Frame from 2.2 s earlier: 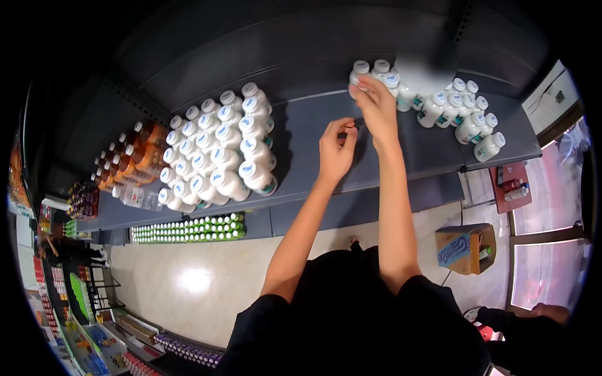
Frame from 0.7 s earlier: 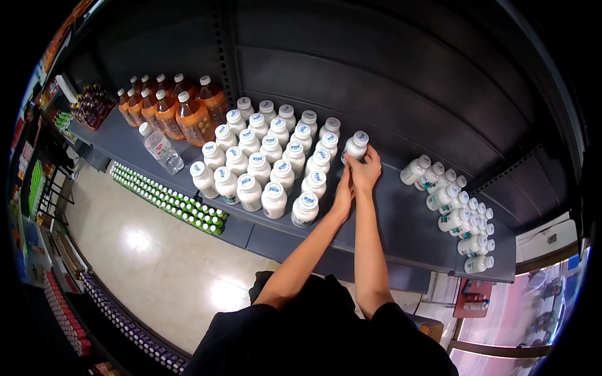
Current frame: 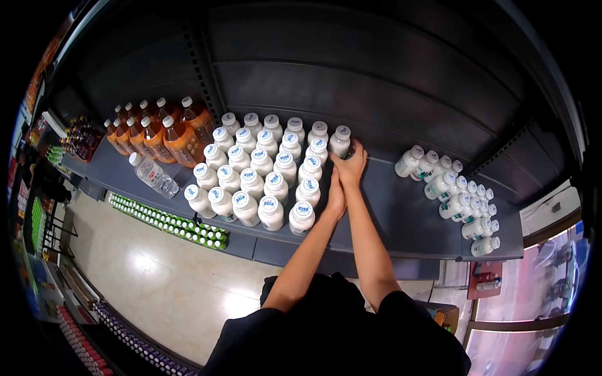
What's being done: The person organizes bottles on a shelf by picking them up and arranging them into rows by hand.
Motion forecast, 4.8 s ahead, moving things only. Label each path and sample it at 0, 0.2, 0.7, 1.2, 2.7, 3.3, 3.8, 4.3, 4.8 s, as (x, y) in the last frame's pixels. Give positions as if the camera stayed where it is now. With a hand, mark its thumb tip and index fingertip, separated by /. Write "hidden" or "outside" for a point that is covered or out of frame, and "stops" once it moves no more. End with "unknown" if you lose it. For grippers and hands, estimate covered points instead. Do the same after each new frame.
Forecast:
white bottle with teal label: (408, 162) (408, 162) (408, 162) (410, 164) (338, 158) stops
white bottle with teal label: (452, 206) (452, 206) (452, 206) (452, 206) (452, 206) (452, 206) (455, 204) (452, 212) (412, 201)
left hand: (332, 166)/(346, 161) (353, 175)/(359, 171) (404, 175)/(397, 159) (411, 174)/(406, 155) (351, 192)/(335, 174) (397, 219)/(400, 208) (454, 214)/(452, 197) (458, 226)/(455, 208) (400, 226)/(397, 217)
right hand: (332, 154)/(354, 139) (347, 166)/(370, 154) (405, 178)/(419, 172) (406, 170)/(417, 168) (340, 174)/(358, 156) (384, 211)/(382, 206) (456, 216)/(468, 211) (447, 216)/(462, 211) (407, 209)/(424, 198)

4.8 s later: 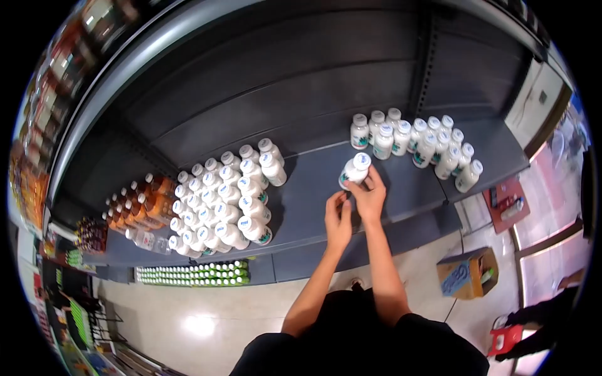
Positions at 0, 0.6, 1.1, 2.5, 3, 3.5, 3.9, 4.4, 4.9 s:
white bottle with teal label: (355, 171) (279, 186) (275, 184) stops
white bottle with teal label: (468, 176) (468, 176) (468, 176) (468, 176) (472, 174) (443, 190) (343, 181) (280, 197) (277, 201)
left hand: (347, 201)/(343, 193) (296, 209)/(290, 197) (291, 209)/(289, 195) (441, 186)/(442, 176) (474, 190)/(472, 169) (437, 216)/(441, 197) (346, 220)/(336, 194) (288, 233)/(273, 213) (288, 235)/(274, 218)
right hand: (346, 182)/(363, 163) (275, 200)/(283, 176) (271, 199)/(281, 175) (457, 180)/(474, 180) (469, 172)/(478, 171) (439, 191)/(449, 186) (337, 183)/(351, 171) (270, 201)/(281, 187) (269, 207)/(279, 191)

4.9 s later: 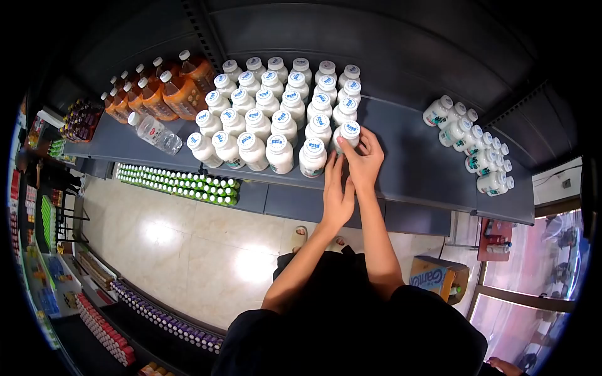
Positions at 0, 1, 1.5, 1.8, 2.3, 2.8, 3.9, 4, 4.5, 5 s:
white bottle with teal label: (489, 182) (489, 182) (489, 182) (489, 182) (489, 182) (489, 182) (490, 188) (488, 182) (401, 163) (344, 161)
left hand: (349, 178)/(341, 154) (367, 183)/(340, 153) (367, 187)/(361, 187) (366, 193)/(357, 178) (376, 191)/(361, 164) (442, 194)/(443, 187) (473, 202)/(488, 183) (470, 200)/(484, 181) (392, 196)/(386, 172) (353, 202)/(335, 180)
right hand: (341, 139)/(356, 127) (342, 109)/(352, 94) (299, 152)/(301, 133) (303, 144)/(302, 130) (365, 153)/(369, 143) (455, 178)/(456, 174) (481, 188)/(489, 186) (476, 184)/(486, 180) (392, 181)/(398, 158) (341, 179)/(350, 156)

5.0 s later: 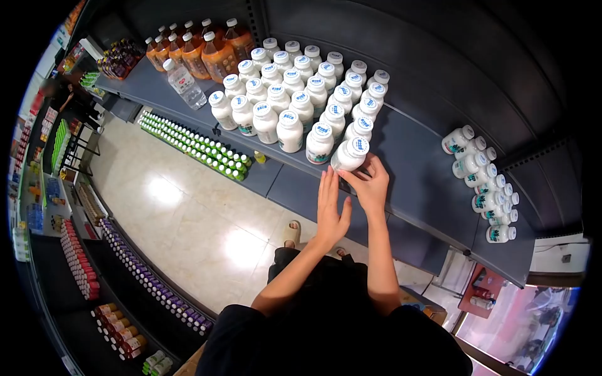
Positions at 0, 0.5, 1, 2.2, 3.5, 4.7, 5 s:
white bottle with teal label: (501, 234) (501, 234) (501, 234) (506, 235) (401, 106) (401, 96) (401, 96)
left hand: (347, 198)/(335, 170) (350, 198)/(334, 169) (353, 198)/(339, 179) (500, 248)/(507, 228) (412, 138)/(397, 118) (449, 157)/(449, 146) (470, 161)/(470, 154)
right hand: (341, 171)/(357, 153) (338, 170)/(355, 154) (377, 161)/(379, 150) (499, 238)/(508, 245) (393, 115)/(409, 109) (464, 156)/(476, 158) (462, 171)/(477, 171)

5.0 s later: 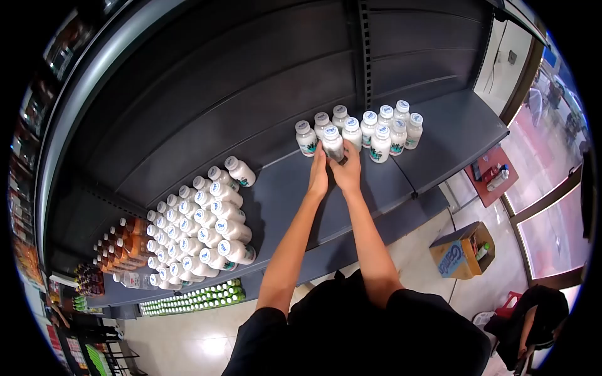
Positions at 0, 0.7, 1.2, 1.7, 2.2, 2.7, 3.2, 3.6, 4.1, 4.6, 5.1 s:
white bottle with teal label: (333, 144) (262, 174) (245, 184) stops
white bottle with teal label: (306, 138) (306, 138) (306, 138) (306, 138) (306, 138) (305, 141) (272, 175) (247, 202) stops
left hand: (319, 148)/(323, 137) (290, 198)/(268, 185) (267, 203)/(250, 193) (267, 203)/(252, 192) (284, 177)/(275, 167) (299, 149)/(296, 144) (288, 201)/(274, 193) (263, 226)/(257, 219) (266, 228)/(258, 219) (271, 225)/(269, 217) (354, 172)/(350, 163)
right hand: (329, 157)/(343, 139) (260, 188)/(267, 163) (244, 196)/(248, 175) (243, 197)/(242, 176) (286, 160)/(298, 140) (306, 156)/(315, 138) (273, 188)/(279, 165) (250, 215)/(251, 192) (250, 216)/(253, 187) (333, 172)/(342, 158) (382, 161)/(392, 147)

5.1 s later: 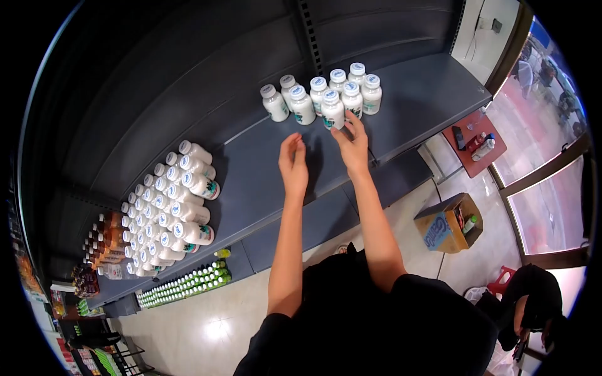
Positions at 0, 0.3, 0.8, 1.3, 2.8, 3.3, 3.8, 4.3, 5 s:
white bottle with teal label: (332, 110) (332, 109) (311, 122) (237, 185) (199, 204) stops
white bottle with teal label: (301, 104) (301, 104) (301, 104) (301, 104) (301, 104) (300, 106) (299, 106) (253, 156) (207, 225)
left hand: (300, 142)/(297, 134) (334, 125)/(320, 106) (319, 138)/(298, 120) (249, 195)/(227, 187) (222, 214)/(214, 209) (284, 156)/(275, 147) (306, 141)/(297, 127) (282, 180)/(276, 168) (231, 233)/(230, 228)
right hand: (332, 128)/(345, 113) (334, 129)/(344, 109) (328, 142)/(326, 118) (254, 195)/(249, 175) (220, 205)/(220, 186) (289, 102)/(291, 82) (291, 102)/(292, 84) (242, 158)/(239, 137) (200, 236)/(189, 220)

